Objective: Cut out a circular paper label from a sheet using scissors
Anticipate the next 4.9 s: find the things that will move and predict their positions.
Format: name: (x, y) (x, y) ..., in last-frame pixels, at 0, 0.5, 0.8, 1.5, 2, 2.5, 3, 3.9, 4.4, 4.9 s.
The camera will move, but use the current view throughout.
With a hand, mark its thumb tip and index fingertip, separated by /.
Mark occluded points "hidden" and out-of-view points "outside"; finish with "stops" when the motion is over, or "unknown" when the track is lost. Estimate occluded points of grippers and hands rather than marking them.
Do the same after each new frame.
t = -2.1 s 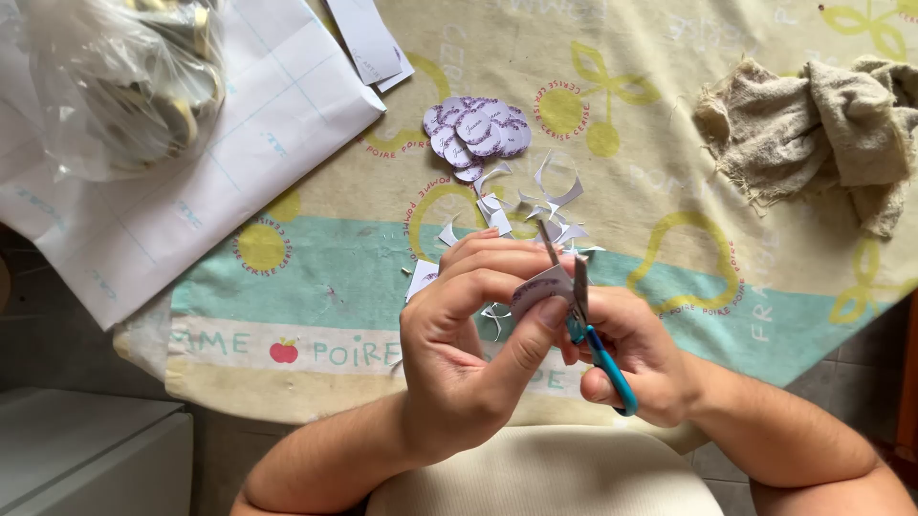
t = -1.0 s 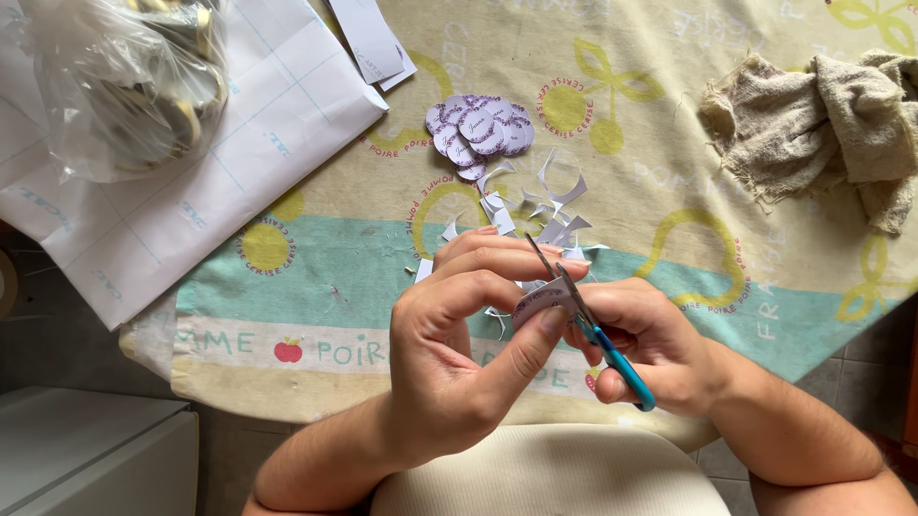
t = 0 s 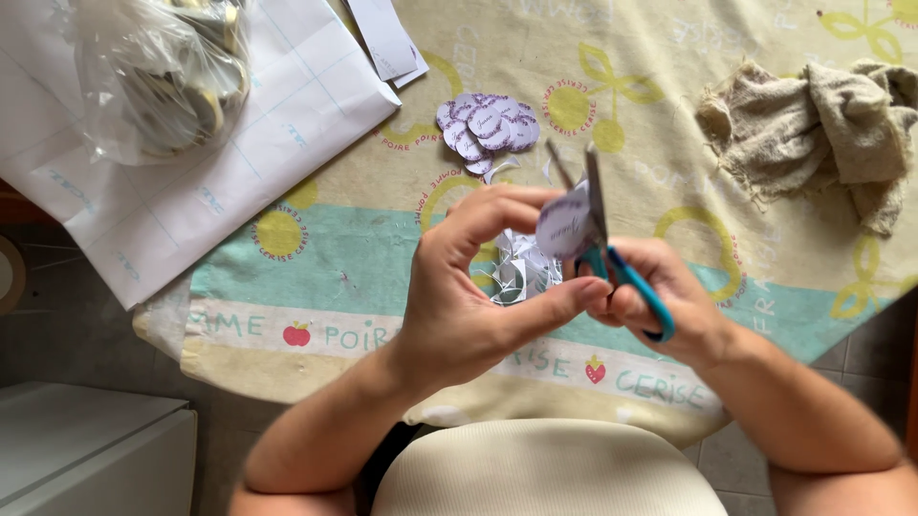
teal-handled scissors: (598, 247) (577, 249) (573, 261) (572, 249) (576, 249) (580, 255) (578, 256) (574, 256) (573, 257) (580, 266)
paper label with purple wreath print: (565, 222) (544, 216) (538, 223) (549, 220) (547, 222) (544, 228) (541, 229) (530, 230) (524, 229) (541, 250)
left hand: (597, 289)/(564, 242) (547, 221)/(551, 254) (546, 222)/(546, 258) (550, 224)/(550, 277) (551, 228)/(554, 265) (550, 231)/(544, 263) (547, 229)/(541, 255) (537, 224)/(531, 252) (529, 220)/(527, 245) (558, 247)/(553, 282)
right hand: (623, 300)/(603, 306) (595, 307)/(573, 311) (587, 312)/(566, 318) (581, 300)/(554, 298) (589, 300)/(566, 303) (591, 310)/(578, 311) (591, 314)/(583, 312) (587, 320)/(591, 314) (584, 322)/(586, 317) (594, 332)/(581, 312)

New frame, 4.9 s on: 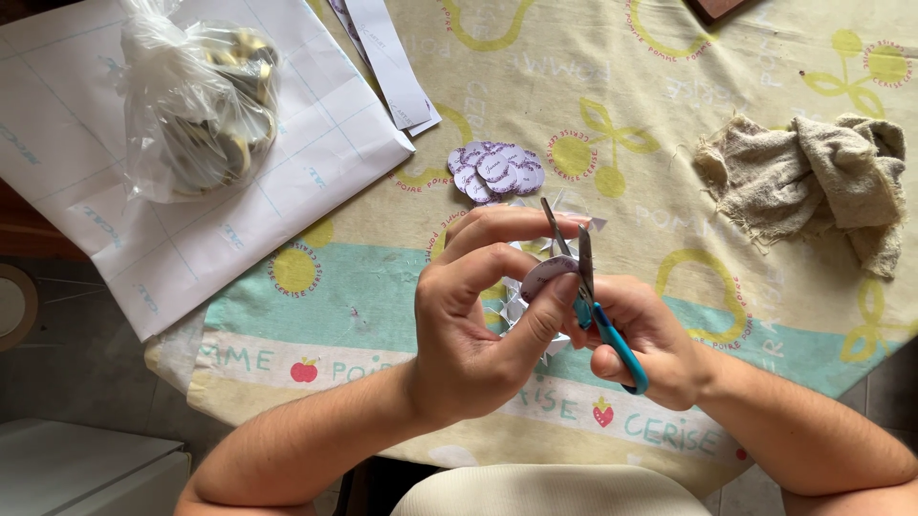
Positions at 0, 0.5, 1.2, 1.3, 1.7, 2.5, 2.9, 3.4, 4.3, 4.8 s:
teal-handled scissors: (587, 298) (590, 296) (589, 289) (589, 290) (589, 290) (589, 290) (594, 293) (606, 288) (680, 224) (650, 217)
paper label with purple wreath print: (549, 280) (546, 280) (552, 267) (552, 267) (550, 268) (546, 268) (554, 274) (557, 277) (592, 287) (583, 241)
left hand: (566, 277)/(561, 311) (565, 278)/(560, 304) (562, 265)/(566, 311) (561, 266)/(564, 307) (561, 264)/(557, 296) (555, 263)/(555, 283) (568, 269)/(563, 295) (577, 274)/(559, 296) (610, 292)/(577, 304) (561, 223)/(588, 230)
right hand: (602, 362)/(589, 346) (609, 361)/(603, 340) (601, 347)/(583, 336) (600, 346)/(585, 341) (602, 347)/(593, 343) (602, 351)/(598, 343) (609, 352)/(602, 344) (625, 356)/(637, 332) (626, 278)/(633, 297) (600, 262)/(603, 261)

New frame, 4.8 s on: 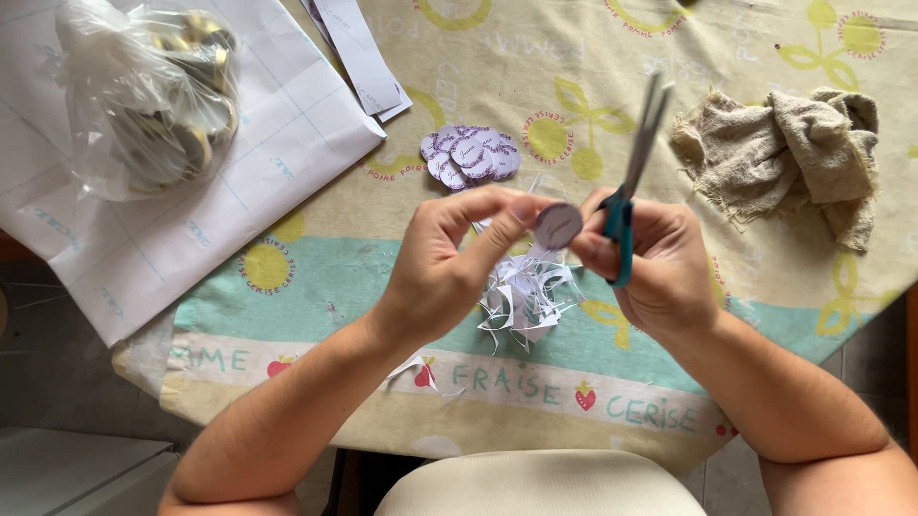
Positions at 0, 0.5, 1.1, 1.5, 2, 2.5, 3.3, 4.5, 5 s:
teal-handled scissors: (625, 198) (648, 191) (628, 187) (603, 229) (554, 263) (550, 261) (551, 265) (643, 210) (611, 216)
paper label with purple wreath print: (558, 225) (571, 205) (551, 209) (540, 245) (515, 240) (514, 238) (512, 239) (570, 241) (555, 239)
left hand: (533, 207)/(562, 214) (565, 251)/(554, 167) (558, 235)/(549, 182) (557, 245)/(558, 248) (528, 238)/(539, 238) (529, 235)/(539, 230) (525, 236)/(531, 238) (494, 183)/(552, 213) (554, 239)/(556, 210)
right hand: (576, 246)/(580, 244) (590, 227)/(592, 230) (586, 231)/(579, 231) (561, 273)/(573, 271) (551, 315)/(539, 310) (548, 314)/(538, 310) (549, 318)/(550, 315) (591, 256)/(601, 251) (573, 255)/(587, 265)

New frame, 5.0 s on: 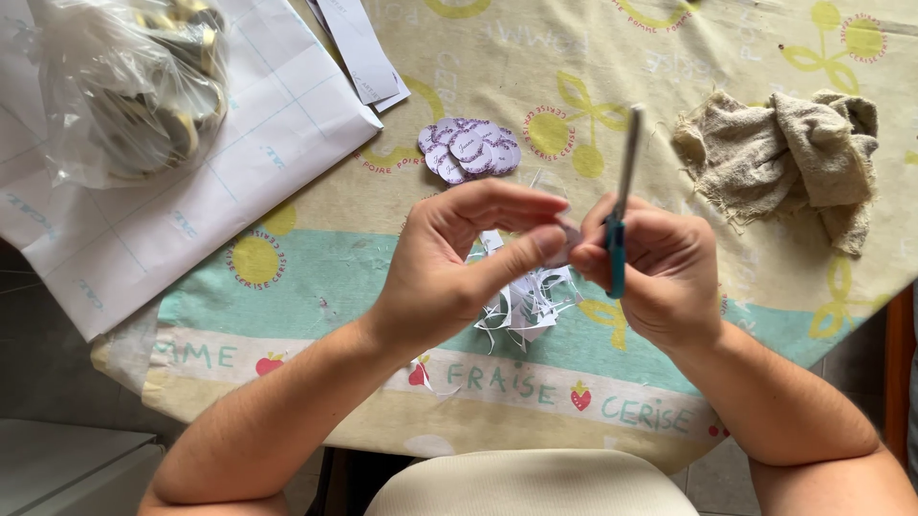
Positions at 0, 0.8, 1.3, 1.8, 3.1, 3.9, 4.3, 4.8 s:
teal-handled scissors: (618, 218) (572, 248) (565, 250) (565, 251) (580, 257) (579, 257) (644, 221) (665, 156)
paper label with purple wreath print: (561, 241) (528, 217) (527, 228) (528, 227) (532, 236) (533, 237) (489, 162) hidden
left hand: (562, 242)/(564, 211) (537, 235)/(533, 245) (543, 240)/(530, 273) (542, 239)/(530, 264) (547, 253)/(541, 264) (546, 255)/(539, 261) (501, 187)/(478, 175) (434, 189)/(442, 180)
right hand: (577, 257)/(592, 268) (571, 299)/(550, 288) (564, 301)/(548, 294) (564, 305)/(556, 299) (585, 313)/(599, 305) (583, 315)/(582, 303) (623, 289)/(620, 289) (634, 203)/(642, 230)

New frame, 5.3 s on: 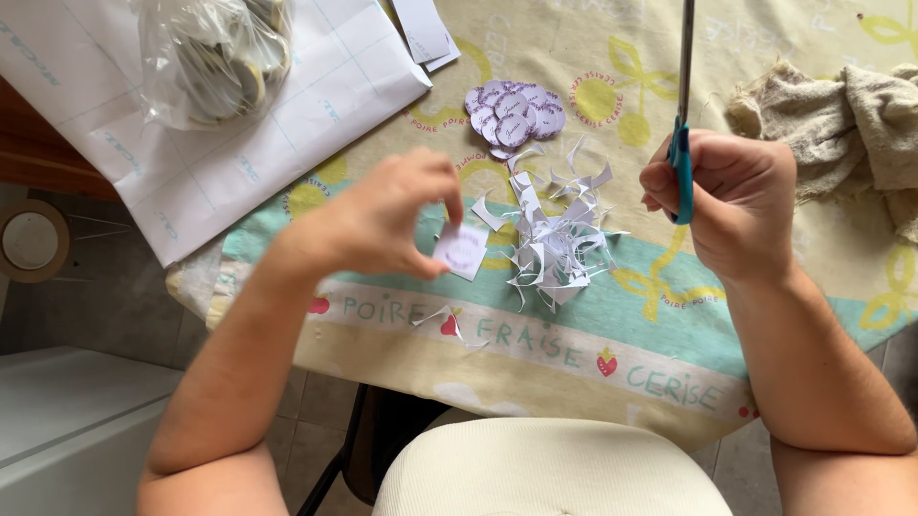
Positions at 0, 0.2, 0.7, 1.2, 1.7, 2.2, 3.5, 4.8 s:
teal-handled scissors: (681, 126) (665, 141) (629, 172) (571, 221) (580, 223) (576, 223) (591, 237) (597, 301)
square paper label with purple wreath print: (460, 249) (509, 196) (575, 193) (525, 166) (531, 183) (528, 186) (535, 203) (556, 252)
left hand: (441, 274)/(451, 235) (500, 223)/(494, 173) (589, 210)/(577, 212) (531, 185)/(533, 187) (545, 196)/(539, 225) (541, 207)/(538, 210) (549, 221)/(537, 239) (568, 251)/(585, 260)
right hand: (649, 171)/(652, 183) (637, 190)/(628, 185) (598, 218)/(619, 223) (567, 270)/(552, 270) (572, 274)/(560, 271) (568, 275)/(573, 288) (589, 288)/(588, 290) (591, 344)/(581, 354)

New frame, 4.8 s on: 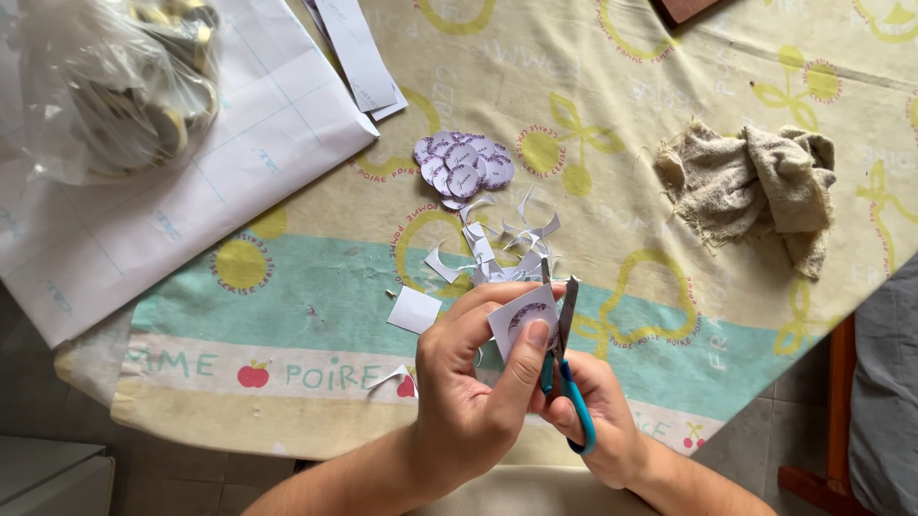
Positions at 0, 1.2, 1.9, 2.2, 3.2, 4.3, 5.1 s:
teal-handled scissors: (558, 355) (559, 360) (559, 363) (558, 363) (555, 368) (561, 378) (561, 376)
square paper label with purple wreath print: (525, 324) (523, 329) (521, 332) (520, 332) (509, 326) (520, 352) (527, 344)
left hand: (537, 322)/(552, 327) (533, 332)/(548, 361) (529, 333)/(531, 345) (527, 332)/(525, 349) (528, 330)/(529, 350) (542, 349)/(536, 382) (540, 346)/(533, 375)
right hand: (558, 406)/(544, 408) (565, 413)/(553, 414) (563, 418)/(562, 417) (565, 419)/(565, 419) (559, 420)/(563, 419) (567, 434)/(558, 420) (568, 434)/(545, 412)

